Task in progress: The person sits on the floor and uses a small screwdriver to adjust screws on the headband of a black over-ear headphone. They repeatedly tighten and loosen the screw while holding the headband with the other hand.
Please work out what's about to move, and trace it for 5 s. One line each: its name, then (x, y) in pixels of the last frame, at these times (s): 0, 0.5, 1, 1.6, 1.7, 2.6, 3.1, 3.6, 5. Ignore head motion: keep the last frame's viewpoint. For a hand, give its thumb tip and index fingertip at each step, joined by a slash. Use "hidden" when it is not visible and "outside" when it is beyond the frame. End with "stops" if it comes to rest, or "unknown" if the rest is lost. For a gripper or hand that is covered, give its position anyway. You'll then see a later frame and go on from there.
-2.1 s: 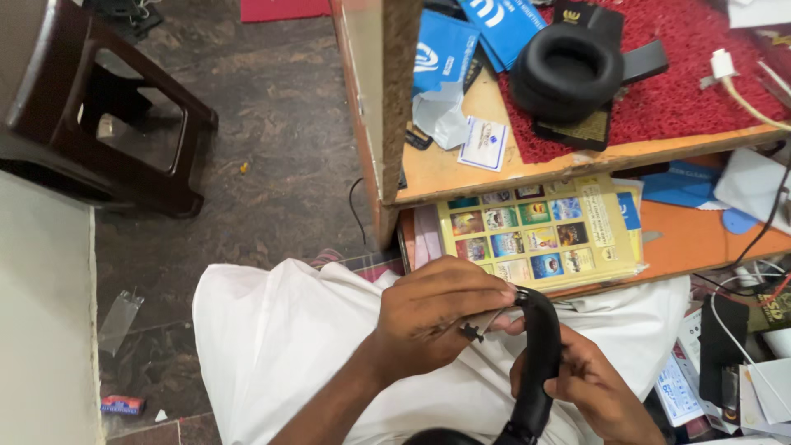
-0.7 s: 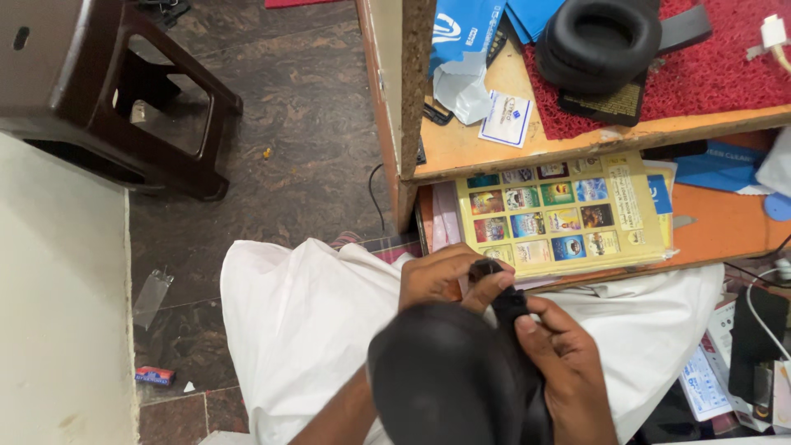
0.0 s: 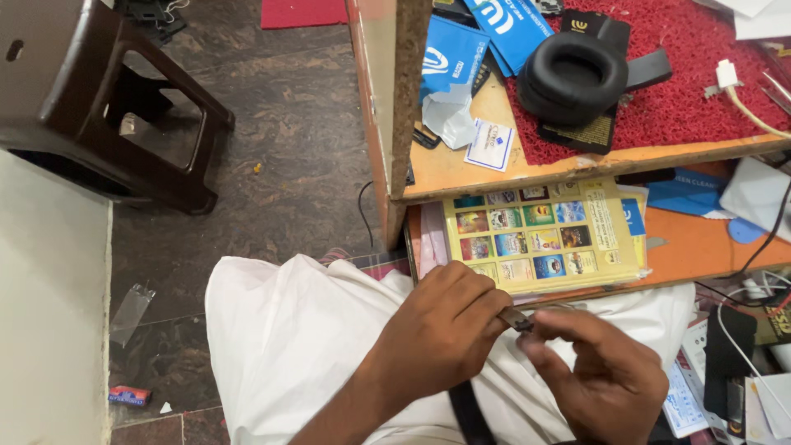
black headphone headband with one earcup: (467, 408) (451, 419) (570, 387) (587, 368) (605, 379) (559, 411) (519, 351) (514, 352) (501, 397)
left hand: (505, 319)/(504, 303) (511, 330)/(498, 319) (518, 338)/(499, 347) (509, 312)/(506, 320) (505, 309)/(506, 309) (528, 406)/(529, 367) (511, 378)/(511, 341) (502, 383)/(509, 309) (494, 370)/(504, 325)
right hand: (523, 345)/(543, 309) (540, 332)/(536, 324) (536, 326)/(532, 328) (594, 313)/(559, 313) (640, 325)/(587, 320) (561, 415)/(550, 383) (544, 374)/(529, 353) (516, 379)/(517, 344) (515, 359)/(519, 333)

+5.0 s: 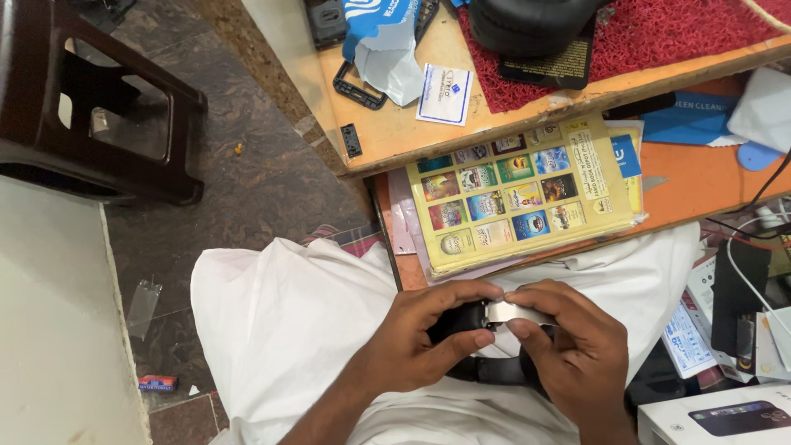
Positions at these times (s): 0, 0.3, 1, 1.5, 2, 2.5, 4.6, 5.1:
black headphone headband with one earcup: (497, 365) (505, 389) (559, 299) (583, 296) (575, 295) (571, 306) hidden (556, 240)
left hand: (486, 339)/(494, 290) (475, 312)/(490, 279) (492, 302)/(495, 262) (489, 285)/(498, 249) (488, 293)/(492, 254) (501, 257)/(510, 215) (495, 58)/(486, 38) (508, 180)/(490, 128)
right hand: (512, 322)/(514, 294) (512, 315)/(529, 258) (512, 303)/(523, 270) (522, 285)/(532, 249) (520, 287)/(532, 255) (553, 238)/(563, 198) (528, 12)/(516, 12) (553, 173)/(536, 178)

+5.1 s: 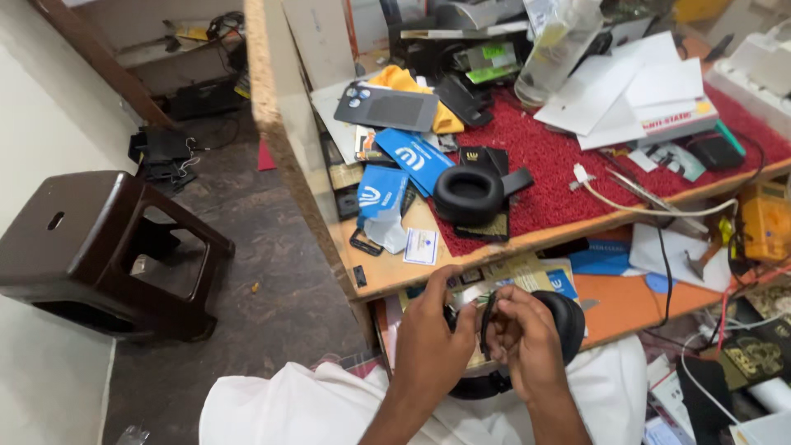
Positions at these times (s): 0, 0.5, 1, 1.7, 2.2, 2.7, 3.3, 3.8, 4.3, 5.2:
black headphone headband with one earcup: (513, 352) (508, 359) (512, 359) (524, 364) (523, 362) (516, 360) (522, 356) (525, 357) (530, 351) (537, 353)
left hand: (469, 306)/(452, 270) (470, 326)/(476, 283) (469, 321)/(464, 274) (477, 326)/(469, 281) (478, 320)/(468, 283) (476, 318)/(476, 288) (480, 321)/(474, 281) (478, 321)/(483, 293) (487, 321)/(484, 302) (507, 294)/(505, 292)
right hand: (505, 301)/(495, 306) (495, 310)/(489, 335) (490, 320)/(479, 336) (501, 320)/(484, 321) (499, 322)/(473, 326) (488, 315)/(487, 317) (490, 322)/(489, 317) (496, 322)/(493, 315) (495, 319)/(499, 314) (527, 225)/(560, 152)

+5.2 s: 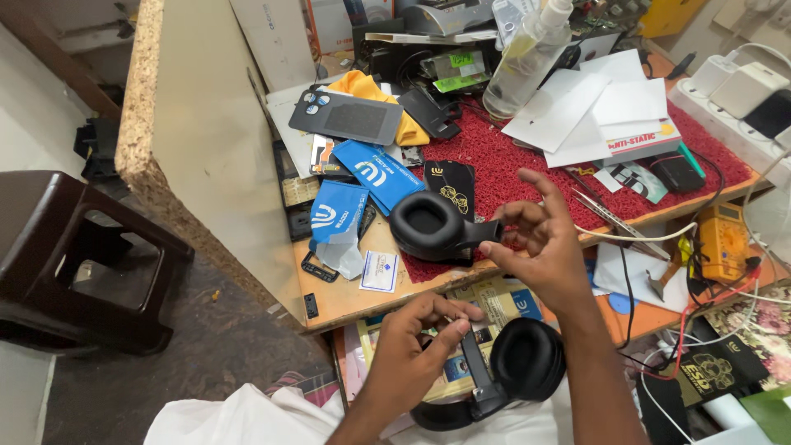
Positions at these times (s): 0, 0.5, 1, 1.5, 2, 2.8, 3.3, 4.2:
black headphone headband with one earcup: (492, 389) (448, 407) (432, 337) (440, 303) (438, 290) (438, 307) (436, 303) (425, 305)
detached black headphone earcup: (431, 226) (529, 225) (524, 207) (498, 193) stops
left hand: (463, 325)/(462, 322) (466, 350)/(459, 342) (478, 258)/(473, 260) (445, 248)/(441, 249) (444, 253)/(441, 248) (448, 261)/(446, 255) (442, 250)/(439, 249) (437, 240)/(441, 244)
right hand: (486, 249)/(519, 173) (500, 239)/(585, 199) (479, 238)/(499, 218) (465, 243)/(463, 224) (456, 251)/(459, 235) (460, 260)/(463, 254) (450, 260)/(455, 251) (450, 256)/(453, 248)

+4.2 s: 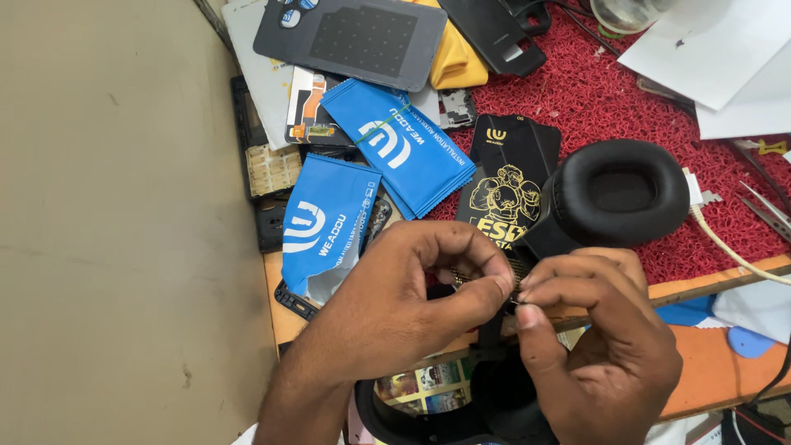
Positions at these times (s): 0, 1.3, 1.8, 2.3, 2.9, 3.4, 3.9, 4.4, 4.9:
black headphone headband with one earcup: (476, 402) (493, 394) (496, 386) (519, 374) (491, 363) (489, 370) stops
left hand: (505, 289)/(509, 286) (517, 322)/(537, 254) (504, 325)/(518, 268) (494, 309)/(512, 273) (486, 278)/(492, 260) (488, 271)/(491, 263) stops
right hand: (523, 306)/(531, 297) (514, 315)/(534, 299) (542, 317)/(551, 302) (553, 310)/(560, 284) (514, 272)/(526, 252) (505, 253)/(515, 238) (507, 254)/(517, 245) (506, 256)/(516, 246) (503, 259)/(518, 246)

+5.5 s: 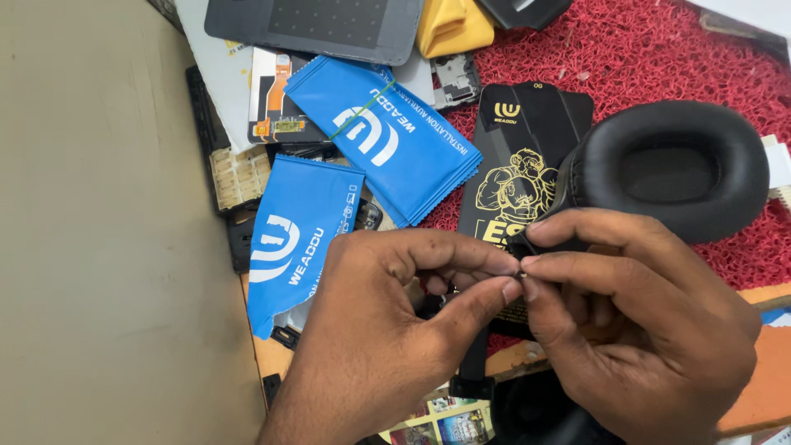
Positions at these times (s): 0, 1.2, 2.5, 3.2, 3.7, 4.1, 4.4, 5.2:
black headphone headband with one earcup: (507, 414) hidden outside outside outside outside outside outside

